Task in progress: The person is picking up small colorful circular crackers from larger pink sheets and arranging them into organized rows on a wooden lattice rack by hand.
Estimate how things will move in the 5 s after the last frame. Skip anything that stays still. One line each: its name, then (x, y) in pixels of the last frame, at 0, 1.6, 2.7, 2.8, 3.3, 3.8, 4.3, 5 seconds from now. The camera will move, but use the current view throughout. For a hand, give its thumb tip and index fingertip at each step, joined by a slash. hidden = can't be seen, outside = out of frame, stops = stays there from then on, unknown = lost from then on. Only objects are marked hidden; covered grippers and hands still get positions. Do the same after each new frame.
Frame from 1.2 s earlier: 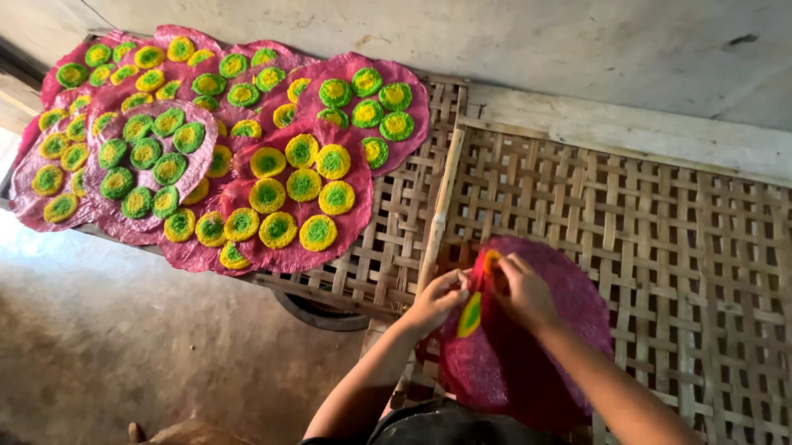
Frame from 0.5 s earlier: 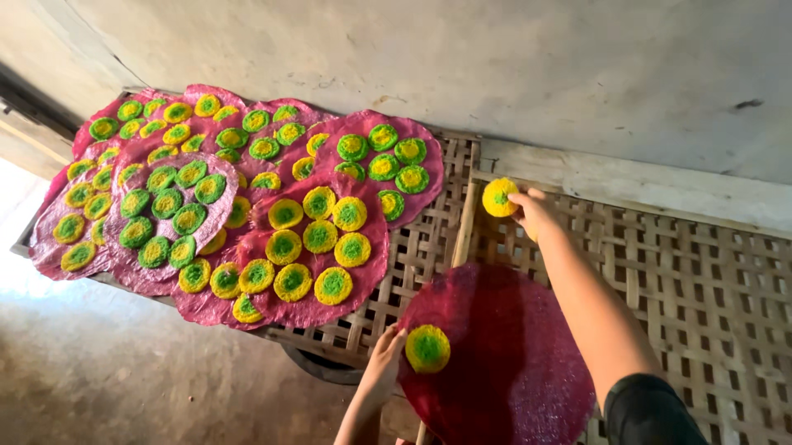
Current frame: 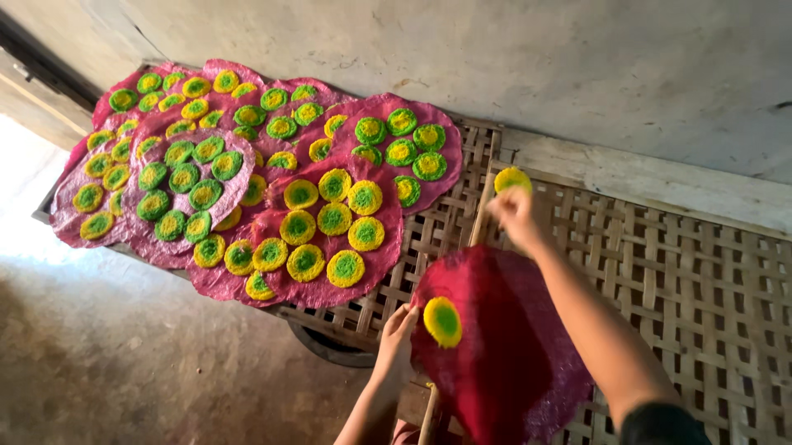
yellow cracker with green center: (442, 321) (532, 184) stops
dark pink round sheet: (497, 344) (501, 341) (676, 359) stops
pink round sheet with frayed edge: (324, 231) (324, 231) (346, 259) (356, 267) stops
yellow cracker with green center: (301, 194) (301, 194) (321, 224) (331, 226) (346, 221) stops
yellow cracker with green center: (334, 185) (334, 185) (357, 221) (366, 224) (373, 217) (373, 217) (391, 222) (491, 248)
yellow cracker with green center: (364, 198) (364, 198) (370, 251) (379, 255) (391, 240) (474, 224) (499, 198) (484, 210)
yellow cracker with green center: (297, 227) (297, 227) (314, 259) (320, 259) (330, 255) stops
yellow cracker with green center: (333, 219) (333, 219) (352, 254) (361, 256) (368, 256) stops
yellow cracker with green center: (365, 234) (365, 234) (383, 276) (390, 282) (398, 280) stops
yellow cracker with green center: (270, 255) (270, 255) (281, 281) (287, 280) (293, 272) stops
yellow cracker with green center: (306, 262) (306, 262) (316, 295) (321, 296) stops
yellow cracker with green center: (345, 268) (345, 268) (349, 320) (349, 324) (353, 317) stops
left hand: (415, 309)/(422, 309) (440, 320)/(436, 304) (393, 301)/(394, 287) (396, 278)/(395, 269) (400, 239)/(385, 225) (418, 223)/(408, 212) (385, 220)/(376, 209) (396, 285)/(403, 263)
right hand: (487, 201)/(494, 200) (537, 285)/(550, 271) (690, 357)/(701, 350) (660, 340)/(669, 334) (482, 278)/(481, 274) (494, 221)/(489, 214) (512, 199)/(518, 186) (496, 243)/(496, 232)

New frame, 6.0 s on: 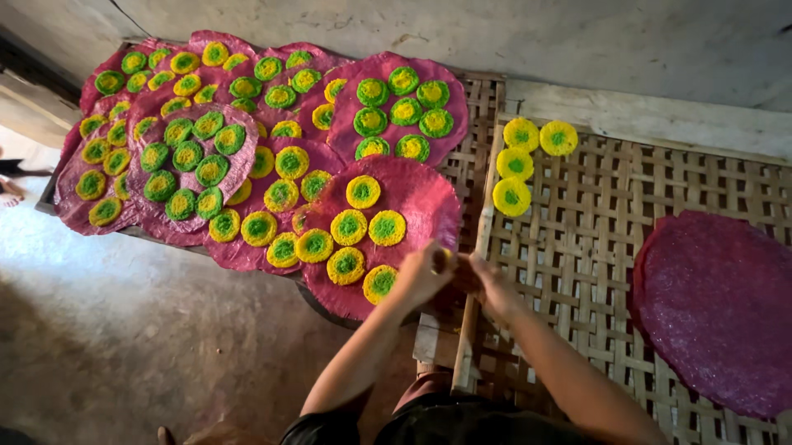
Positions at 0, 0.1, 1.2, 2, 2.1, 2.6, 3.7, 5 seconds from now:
yellow cracker with green center: (387, 227) (387, 227) (389, 228) (484, 269) (490, 268) (495, 263) stops
yellow cracker with green center: (445, 257) (468, 270) (462, 252) (500, 224) stops
yellow cracker with green center: (345, 265) (345, 265) (345, 265) (345, 265) (345, 265) (343, 262) (486, 308) (491, 294)
yellow cracker with green center: (381, 284) (381, 284) (381, 284) (381, 284) (381, 284) (381, 284) (352, 268) (502, 332)
left hand: (451, 267)/(442, 254) (462, 260)/(453, 251) (392, 232)/(381, 217) (471, 271)/(465, 249) (450, 273)/(445, 248) (382, 284)/(369, 268) (350, 272)/(340, 250) (415, 270)/(417, 253)
right hand: (472, 260)/(457, 262) (477, 250)/(467, 250) (467, 251)/(468, 239) (499, 248)/(485, 246) (496, 258)/(487, 248) (499, 259)/(501, 238) (487, 299)/(494, 280) (509, 336)/(525, 314)

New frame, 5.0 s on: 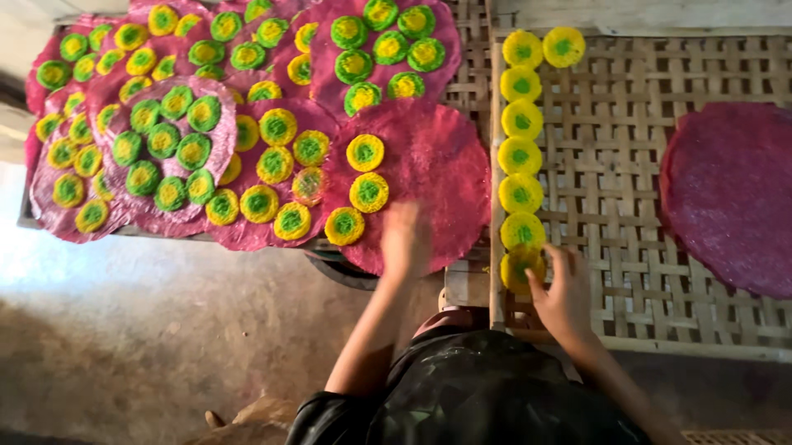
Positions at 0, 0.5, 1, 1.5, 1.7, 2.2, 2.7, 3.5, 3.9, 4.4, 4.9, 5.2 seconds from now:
pink round sheet with frayed edge: (411, 187) (411, 187) (411, 187) (411, 187) (411, 187) (411, 187) (405, 191) (387, 169) (395, 158) (395, 158) (399, 143) (386, 154)
yellow cracker with green center: (365, 152) (365, 152) (365, 152) (365, 152) (365, 152) (365, 152) (365, 152) (538, 108) (548, 85) (547, 80) (527, 88) (527, 88)
yellow cracker with green center: (369, 192) (377, 193) (380, 201) (478, 256) (501, 311) (490, 314) (487, 304) stops
yellow cracker with green center: (344, 225) (344, 225) (344, 225) (344, 225) (344, 225) (344, 225) (344, 225) (328, 206) (352, 196) (352, 202) (408, 170) (528, 126)
yellow cracker with green center: (522, 268) (518, 274) (492, 267) stops
left hand: (426, 221)/(426, 203) (376, 195)/(368, 185) (382, 212)/(377, 199) (462, 277)/(455, 251) (487, 311)/(480, 293) (414, 278)/(414, 266) (360, 184)/(341, 187) (338, 189)/(339, 190) (346, 208)/(336, 197) (343, 207)/(334, 199) (383, 188)/(381, 176) (347, 201)/(341, 190)
right hand: (530, 270)/(544, 245) (499, 269)/(501, 251) (423, 235)/(419, 224) (490, 253)/(480, 241) (510, 301)/(506, 279) (503, 308)/(509, 279) (401, 196)/(397, 187) (546, 98)/(550, 90) (557, 84)/(566, 70) (562, 81)/(566, 65) (417, 190)/(414, 183) (530, 132)/(532, 126)

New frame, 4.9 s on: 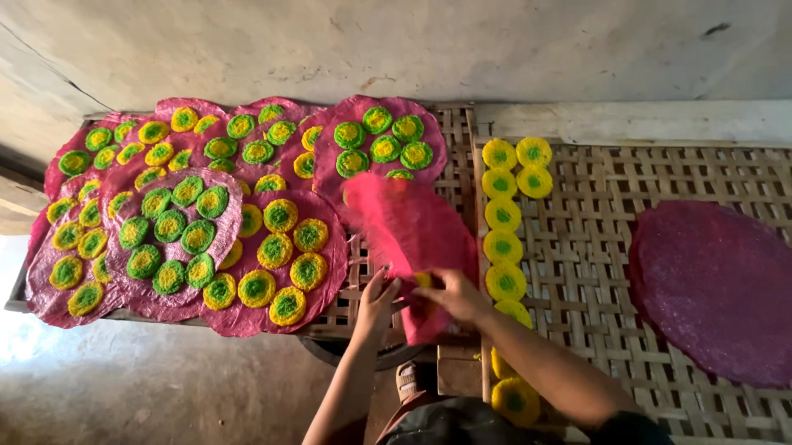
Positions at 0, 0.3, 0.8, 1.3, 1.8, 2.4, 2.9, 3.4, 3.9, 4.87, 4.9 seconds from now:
pink round sheet with frayed edge: (411, 250) (398, 257) (391, 267) (449, 242) (450, 262) (347, 310) (423, 233) (438, 294) (482, 319) (478, 308) (484, 308)
yellow cracker with green center: (423, 281) (529, 229) (534, 218) (525, 217) (517, 215) stops
left hand: (390, 283)/(387, 269) (354, 297)/(347, 283) (352, 303)/(342, 290) (474, 316)/(457, 272) (419, 324)/(410, 303) (387, 367)/(377, 350) (430, 337)/(401, 311) (392, 328)/(404, 318) (427, 335)/(432, 330) (434, 371)/(426, 340) (439, 370)/(428, 351)
right hand: (425, 287)/(421, 277) (528, 228)/(529, 221) (537, 219)/(544, 202) (504, 252)/(500, 252) (465, 274)/(457, 269) (404, 349)/(405, 339) (438, 245)/(436, 247) (460, 317)/(464, 297) (545, 349)/(530, 322) (507, 272)/(513, 251) (486, 269)/(487, 249)

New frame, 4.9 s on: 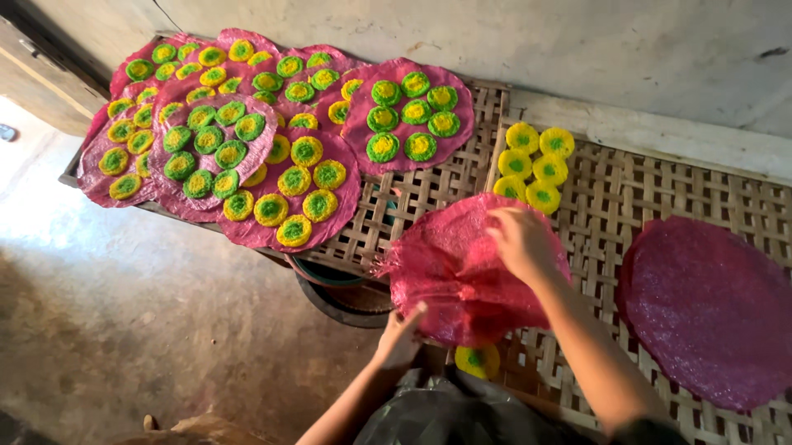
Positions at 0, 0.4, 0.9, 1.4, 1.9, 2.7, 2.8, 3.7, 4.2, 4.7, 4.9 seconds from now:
pink round sheet with frayed edge: (476, 269) (441, 257) (505, 233) (677, 298) (637, 279) stops
pink round sheet: (291, 188) (291, 188) (291, 188) (291, 188) (291, 188) (297, 184) (319, 199) (331, 201) stops
yellow cracker with green center: (277, 148) (277, 148) (277, 148) (277, 148) (277, 148) (276, 151) (300, 156) (318, 160) stops
yellow cracker with green center: (307, 151) (307, 151) (307, 151) (307, 151) (307, 151) (308, 143) (338, 160) (352, 161) stops
yellow cracker with green center: (329, 174) (329, 174) (329, 174) (329, 174) (329, 174) (343, 160) (374, 184) (379, 190) (391, 195) (410, 195) (460, 240)
yellow cracker with green center: (255, 174) (255, 174) (255, 174) (255, 174) (255, 174) (253, 178) (272, 180) (293, 185) stops
yellow cracker with green center: (295, 180) (295, 180) (295, 180) (295, 180) (295, 180) (301, 178) (328, 189) (340, 192) stops
yellow cracker with green center: (319, 205) (319, 205) (319, 205) (319, 205) (319, 205) (338, 187) (367, 214) (448, 247) (491, 214) (490, 204) (490, 204)
yellow cracker with green center: (239, 205) (239, 205) (239, 205) (239, 205) (239, 205) (250, 212) (262, 215) (282, 219) stops
yellow cracker with green center: (271, 209) (271, 209) (271, 209) (271, 209) (271, 209) (286, 209) (302, 220) (309, 220) stops
yellow cracker with green center: (293, 231) (293, 231) (293, 231) (293, 231) (293, 231) (318, 241) (344, 253) (355, 252) stops
left hand: (421, 316)/(415, 298) (384, 289)/(387, 281) (405, 208)/(407, 210) (385, 318)/(394, 306) (359, 286)/(357, 277) (362, 211)/(360, 207) (388, 233)/(389, 228) (431, 231)/(430, 210) (387, 197)/(381, 181) (421, 208)/(414, 190) (430, 243)/(427, 221)
right hand: (487, 229)/(493, 211) (445, 193)/(455, 188) (601, 206)/(612, 214) (747, 314)/(759, 329) (451, 241)/(450, 234) (445, 310)/(445, 303) (449, 309)/(448, 301) (473, 234)/(469, 225) (505, 221)/(511, 199) (476, 219)/(471, 217) (476, 237)/(471, 233)

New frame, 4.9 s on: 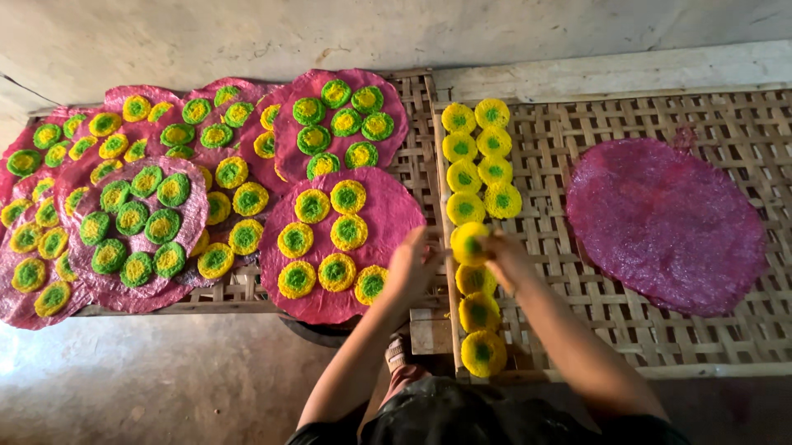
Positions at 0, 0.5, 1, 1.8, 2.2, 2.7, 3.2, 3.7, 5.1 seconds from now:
pink round sheet: (343, 246) (343, 246) (343, 246) (343, 246) (343, 246) (343, 246) (343, 246) (343, 246) (383, 245)
yellow cracker with green center: (471, 242) (500, 233) (505, 228) stops
yellow cracker with green center: (349, 232) (349, 232) (349, 232) (360, 232) (368, 235) (516, 251) (514, 295) stops
yellow cracker with green center: (337, 272) (337, 272) (337, 272) (337, 272) (337, 272) (337, 272) (346, 270) (346, 271) (536, 349)
yellow cracker with green center: (372, 286) (376, 288) (426, 289) (510, 268) (503, 266) (503, 256) (503, 256) (504, 252) (517, 257)
left hand: (442, 253)/(431, 233) (369, 282)/(365, 266) (430, 298)/(418, 281) (351, 234)/(338, 225) (375, 231)/(361, 222) (396, 281)/(382, 252) (350, 276)/(332, 250) (344, 262)/(333, 253) (419, 307)/(415, 263)
right hand: (482, 232)/(473, 229) (503, 235)/(509, 211) (450, 290)/(435, 290) (515, 265)/(521, 250) (486, 267)/(490, 250) (530, 255)/(527, 250) (520, 297)/(526, 279) (512, 256)/(524, 241) (529, 342)/(536, 317)

